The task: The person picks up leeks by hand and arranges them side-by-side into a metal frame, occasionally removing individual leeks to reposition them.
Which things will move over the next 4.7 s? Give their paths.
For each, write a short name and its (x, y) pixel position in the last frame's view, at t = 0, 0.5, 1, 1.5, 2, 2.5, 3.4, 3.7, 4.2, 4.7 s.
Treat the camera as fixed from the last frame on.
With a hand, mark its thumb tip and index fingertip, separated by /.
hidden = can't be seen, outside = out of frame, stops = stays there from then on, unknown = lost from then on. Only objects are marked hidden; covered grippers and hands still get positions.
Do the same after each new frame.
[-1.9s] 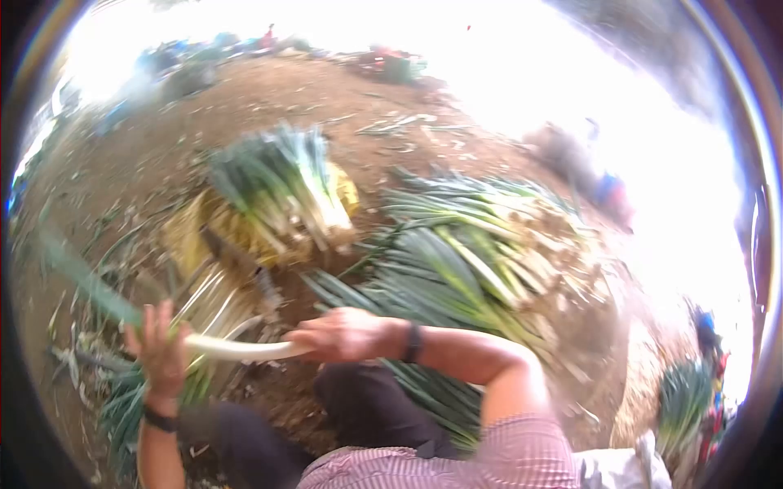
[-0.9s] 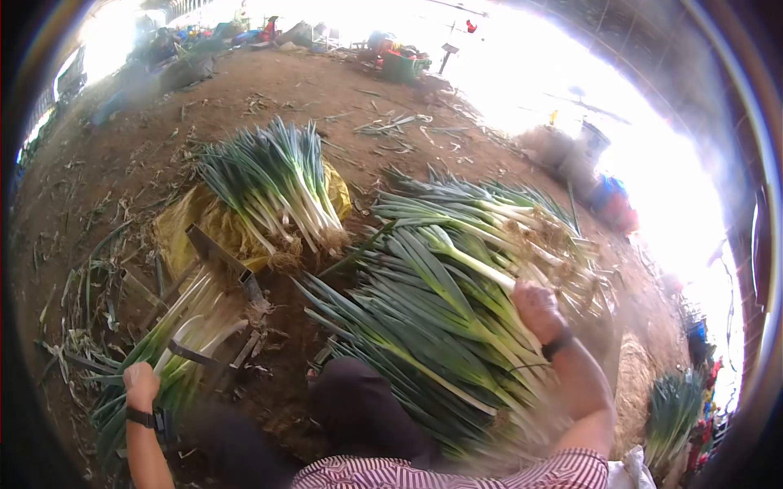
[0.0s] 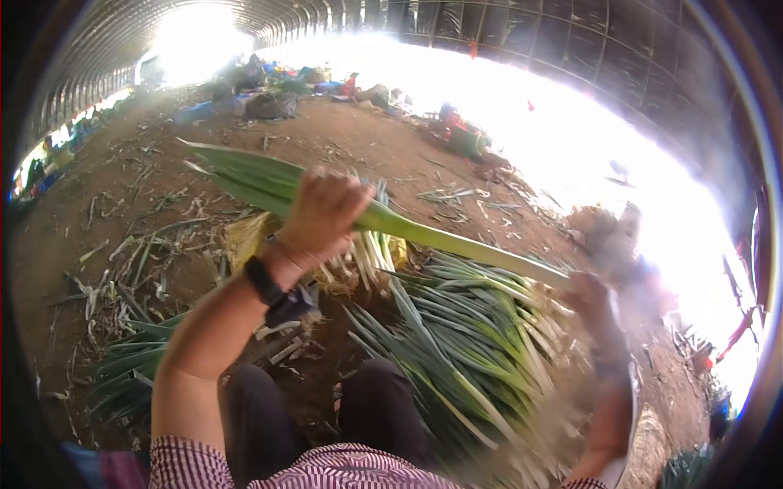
long leek with a slender white stalk: (385, 220) (168, 246) (186, 287) (192, 296) (188, 300) (189, 303) (190, 308) (187, 307) (192, 308) (195, 310)
left hand: (356, 224)/(369, 187) (148, 258)/(153, 243) (179, 312)/(177, 295) (184, 315)/(183, 303) (183, 316)/(183, 298) (183, 312)/(186, 302) (179, 317)/(184, 307) (180, 316)/(184, 311) (189, 312)/(183, 313) (191, 313)/(187, 314)
right hand: (561, 301)/(570, 279) (298, 247)/(298, 242) (278, 263)/(278, 263) (277, 272)/(278, 272) (276, 274)/(278, 270) (274, 272)/(276, 272) (277, 276)/(278, 275) (274, 276)/(273, 275) (272, 275)/(273, 277) (275, 277)/(278, 280)

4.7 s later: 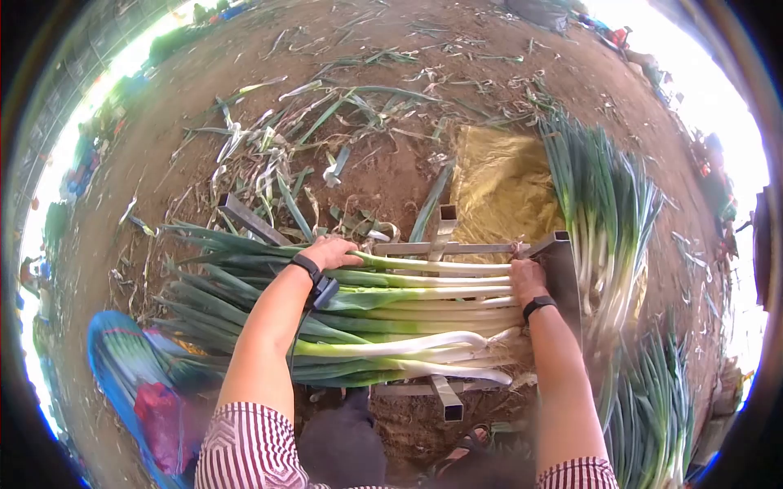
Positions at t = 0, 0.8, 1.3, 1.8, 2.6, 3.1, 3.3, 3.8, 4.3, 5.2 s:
leek with a thick curved white stalk: (355, 350) (374, 351) (375, 310) (378, 264) (378, 254) stops
leek with broad leaves and a straight stalk: hidden hidden hidden hidden hidden hidden outside outside hidden (552, 444)
left hand: (361, 264)/(354, 252) (374, 301)/(380, 290) (401, 333)/(394, 317) (369, 277)/(374, 259) (358, 328)/(360, 314) (332, 314)/(347, 289) (325, 317)/(341, 296) (326, 384)/(338, 370) outside (231, 452)/outside
right hand: (516, 269)/(515, 273) (454, 349)/(456, 338) (487, 289)/(487, 276) (517, 278)/(520, 270) (608, 338)/(606, 324) outside outside outside unknown

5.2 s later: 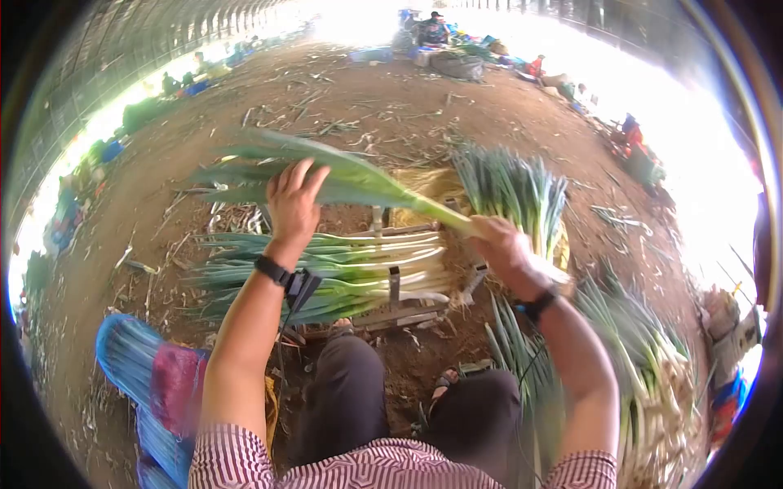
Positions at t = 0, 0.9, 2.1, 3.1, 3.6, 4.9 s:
leek with broad leaves and a straight stalk: (410, 199) (355, 290) (358, 275) (339, 257) (354, 289) (354, 299)
left hand: (308, 196)/(325, 168) (349, 297)/(353, 285) (345, 246)/(348, 243) (344, 262)/(353, 248) (344, 294)/(350, 287) (340, 314)/(353, 297)
right hand: (471, 241)/(472, 227) (422, 298)/(424, 289) (421, 278)/(417, 269) (428, 273)/(422, 247) (432, 286)/(424, 283) (446, 293)/(438, 285)

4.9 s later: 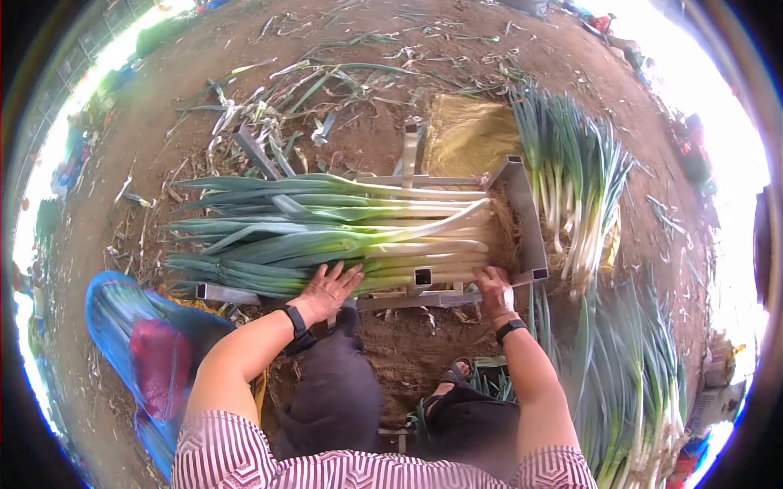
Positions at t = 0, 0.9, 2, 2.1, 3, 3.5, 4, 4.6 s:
left hand: (341, 295)/(360, 275) (334, 316)/(365, 273) (346, 291)/(359, 275) (346, 290)/(360, 275) (354, 291)/(364, 274) stops
right hand: (482, 283)/(475, 271) (488, 276)/(489, 273) (431, 267)/(430, 256) (432, 269)/(429, 259) (429, 270)/(425, 261) (395, 263)/(387, 247) (417, 266)/(413, 249) (420, 264)/(411, 248)

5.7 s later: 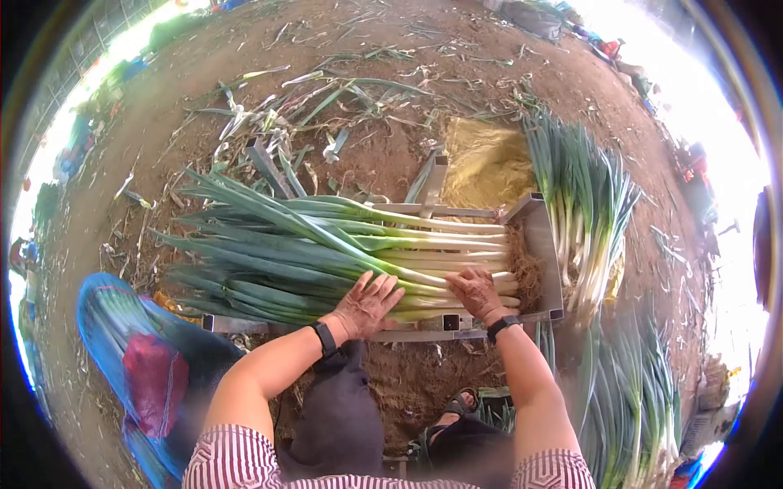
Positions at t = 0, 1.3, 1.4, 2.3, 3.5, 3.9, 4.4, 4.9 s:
left hand: (394, 322)/(400, 288) (316, 243)/(324, 240) (307, 237)/(313, 236) (259, 231)/(258, 226) (395, 245)/(397, 244) (393, 244)/(399, 242) (398, 247)/(402, 240) (407, 248)/(407, 221)
right hand: (452, 287)/(447, 279) (454, 296)/(464, 281) stops

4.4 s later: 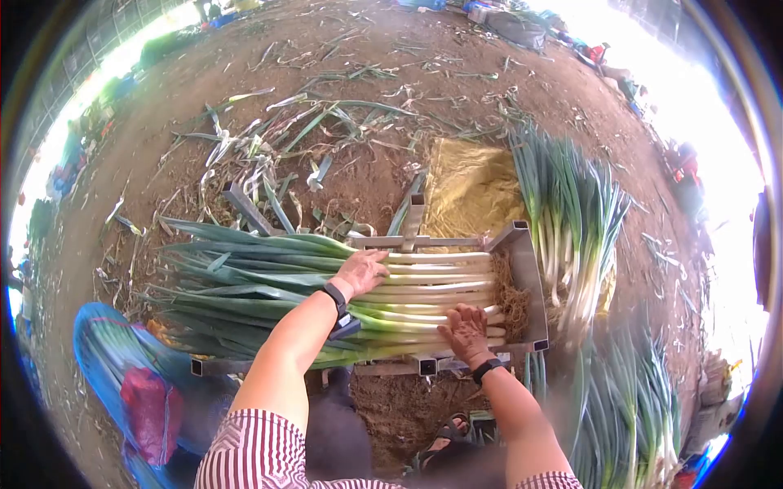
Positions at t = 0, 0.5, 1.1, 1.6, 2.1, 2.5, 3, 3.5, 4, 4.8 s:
left hand: (381, 283)/(384, 275) (389, 283)/(390, 255) (392, 289)/(391, 261) (393, 287)/(390, 260) (393, 289)/(385, 255) (395, 289)/(382, 256) (396, 289)/(380, 258) (396, 289)/(381, 259) (398, 290)/(381, 255) (380, 284)/(376, 254)
right hand: (438, 330)/(448, 314) (439, 330)/(448, 314) (439, 330)/(443, 308) (440, 301)/(450, 277) (461, 270)/(465, 262) (459, 270)/(467, 264) (427, 309)/(429, 283) (439, 347)/(419, 320) (431, 355)/(420, 325) (645, 400)/(645, 395)

